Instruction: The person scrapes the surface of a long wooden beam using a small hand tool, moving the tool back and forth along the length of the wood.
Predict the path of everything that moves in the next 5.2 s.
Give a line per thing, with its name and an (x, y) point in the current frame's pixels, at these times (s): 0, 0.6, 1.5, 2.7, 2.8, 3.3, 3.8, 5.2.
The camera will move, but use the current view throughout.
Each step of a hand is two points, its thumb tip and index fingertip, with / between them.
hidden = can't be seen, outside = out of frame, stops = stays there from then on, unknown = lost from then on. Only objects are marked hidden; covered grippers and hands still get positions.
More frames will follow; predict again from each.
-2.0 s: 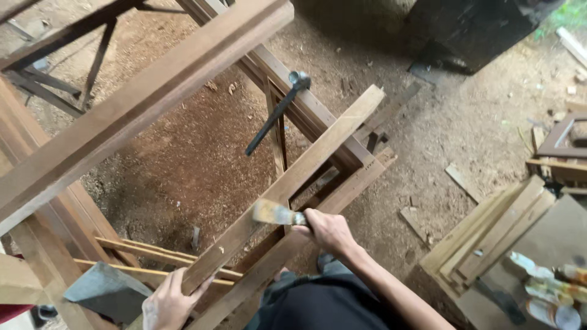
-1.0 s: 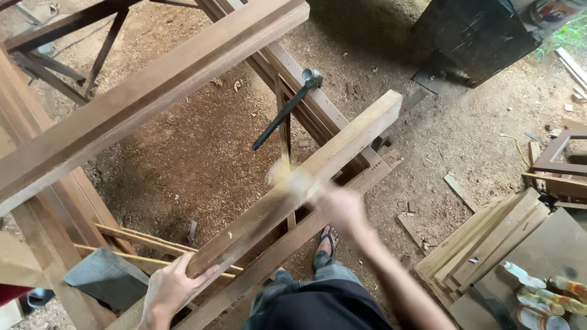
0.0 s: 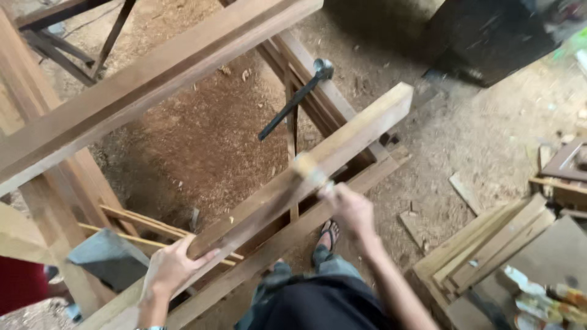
metal putty knife scraper: (316, 178) (340, 167) (337, 165) (367, 140) (371, 141) (386, 117) (376, 141) (446, 119)
long wooden beam: (204, 249) (211, 247) (210, 249) (202, 248) (200, 250) (187, 253) (186, 257) (191, 260)
left hand: (221, 257)/(202, 237) (222, 254)/(198, 237) (221, 254)/(197, 238) (194, 261)/(215, 252) (199, 259)/(214, 250) (174, 262)/(199, 256) (190, 259)/(178, 246) (204, 262)/(183, 247)
right hand: (329, 193)/(332, 200) (341, 194)/(348, 199) (355, 169)/(363, 176) (389, 148)/(391, 156) (376, 154)/(386, 161) (392, 136)/(390, 143) (397, 146)/(408, 155) (439, 134)/(435, 142)

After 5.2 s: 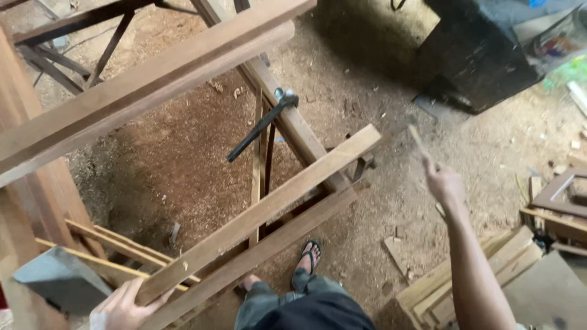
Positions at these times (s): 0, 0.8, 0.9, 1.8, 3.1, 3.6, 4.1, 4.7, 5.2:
metal putty knife scraper: (421, 147) (380, 170) (348, 179) (270, 218) (251, 242) (238, 252) (231, 253) (225, 246) (211, 262)
long wooden beam: (153, 286) (160, 279) (154, 278) (171, 271) (177, 266) (179, 258) (179, 258) (181, 247) (179, 254)
left hand: (167, 287)/(146, 271) (173, 283)/(148, 272) (171, 285)/(144, 273) (160, 299)/(133, 285) (153, 305)/(129, 287) (167, 317)/(166, 306) (238, 282)/(230, 272) (245, 268)/(226, 255) (237, 277)/(209, 275)
right hand: (413, 161)/(411, 169) (379, 185)/(368, 202) (356, 199)/(343, 215) (279, 239)/(279, 244) (241, 269)/(243, 278) (248, 268)/(242, 278) (259, 264)/(278, 274) (235, 177)/(253, 171) (232, 179)/(250, 184)

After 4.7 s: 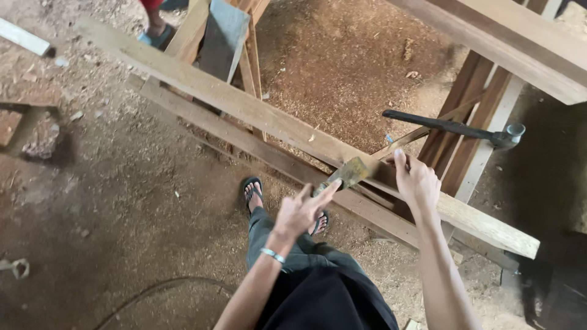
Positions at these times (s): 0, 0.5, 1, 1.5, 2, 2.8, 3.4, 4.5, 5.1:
metal putty knife scraper: (340, 178) (337, 179) (345, 181) (250, 139) (304, 155) (202, 115) (175, 102) (150, 94) (220, 109)
long wooden beam: (284, 127) (281, 131) (275, 130) (283, 133) (357, 149) (323, 146) (332, 150) (332, 155) (348, 160)
left hand: (326, 201)/(340, 185) (328, 204)/(337, 187) (326, 198)/(342, 180) (260, 164)/(252, 142) (272, 168)/(278, 148) (211, 143)/(201, 118) (174, 124)/(170, 100) (141, 117)/(145, 94) (206, 129)/(217, 113)
right hand: (399, 154)/(403, 163) (401, 154)/(394, 167) (400, 152)/(399, 169) (401, 157)/(402, 171) (427, 156)/(434, 169) (416, 159)/(407, 167) (421, 163)/(414, 172) (415, 164)/(412, 177) (427, 166)/(424, 181)

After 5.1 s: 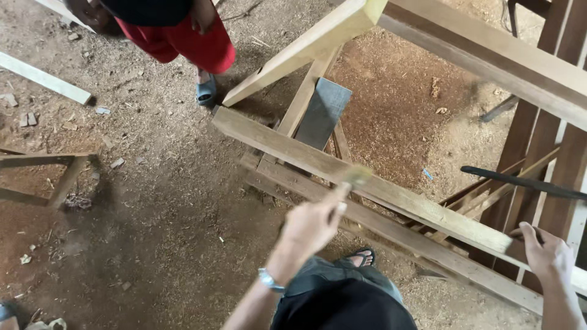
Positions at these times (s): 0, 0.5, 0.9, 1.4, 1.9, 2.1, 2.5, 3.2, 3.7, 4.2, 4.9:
metal putty knife scraper: (349, 183) (324, 173) (343, 181) (354, 188) (315, 160) (314, 159) (300, 155) (241, 132) (290, 152) (282, 143) (308, 165)
long wooden beam: (418, 207) (415, 211) (410, 205) (407, 205) (414, 208) (418, 209) (416, 210) (401, 200) (397, 204) (365, 188) (395, 191)
left hand: (337, 205)/(342, 187) (313, 188)/(316, 170) (333, 205)/(334, 184) (346, 206)/(348, 184) (310, 185)/(309, 164) (306, 180)/(304, 159) (300, 173)/(292, 148) (243, 156)/(234, 136) (288, 175)/(283, 152) (281, 168)/(275, 146) (307, 193)/(301, 168)
right hand: (521, 222)/(513, 234) (521, 226)/(516, 237) (518, 223)/(513, 233) (516, 222)/(511, 231) (516, 225)/(510, 234) (518, 223)/(517, 231) (517, 224)/(512, 234) (507, 216)/(512, 224) (495, 220)/(504, 243) (492, 220)/(491, 241) (465, 196)/(466, 221)

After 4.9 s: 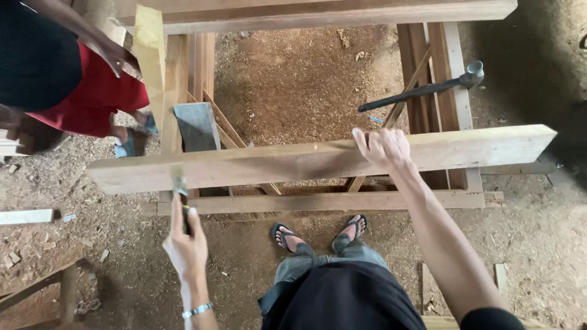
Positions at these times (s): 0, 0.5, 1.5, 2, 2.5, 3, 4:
metal putty knife scraper: (181, 190) (306, 183) (292, 165) (142, 180) (149, 177) (218, 167) (380, 168)
long wooden beam: (298, 162) (311, 157) (329, 158) (323, 161) (326, 159) (332, 157) (290, 158)
left hand: (193, 212)/(177, 195) (306, 206)/(300, 185) (297, 185)/(291, 168) (160, 191)/(139, 177) (156, 191)/(144, 178) (223, 186)/(213, 168) (321, 167)/(295, 129)
right hand: (356, 134)/(373, 154) (356, 121)/(375, 140) (360, 121)/(379, 141) (363, 124)/(383, 137) (368, 123)/(388, 139) (378, 130)/(378, 120) (384, 183)/(381, 184)

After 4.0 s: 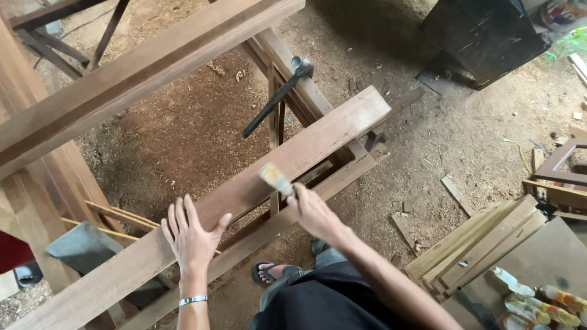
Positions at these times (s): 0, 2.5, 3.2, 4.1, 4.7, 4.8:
metal putty knife scraper: (282, 183) (422, 114) (352, 130) (340, 158) (302, 178) (327, 153)
long wooden beam: (194, 225) (190, 222) (191, 222) (201, 224) (207, 226) (202, 224)
left hand: (230, 215)/(185, 194) (219, 209)/(205, 207) (231, 215)/(202, 206) (235, 226)/(212, 215) (239, 220)/(215, 203) (237, 218)/(213, 204)
right hand: (291, 196)/(293, 195) (425, 134)/(419, 137) (366, 143)/(374, 150) (346, 175)/(350, 177) (327, 179)/(342, 183) (342, 166)/(359, 167)

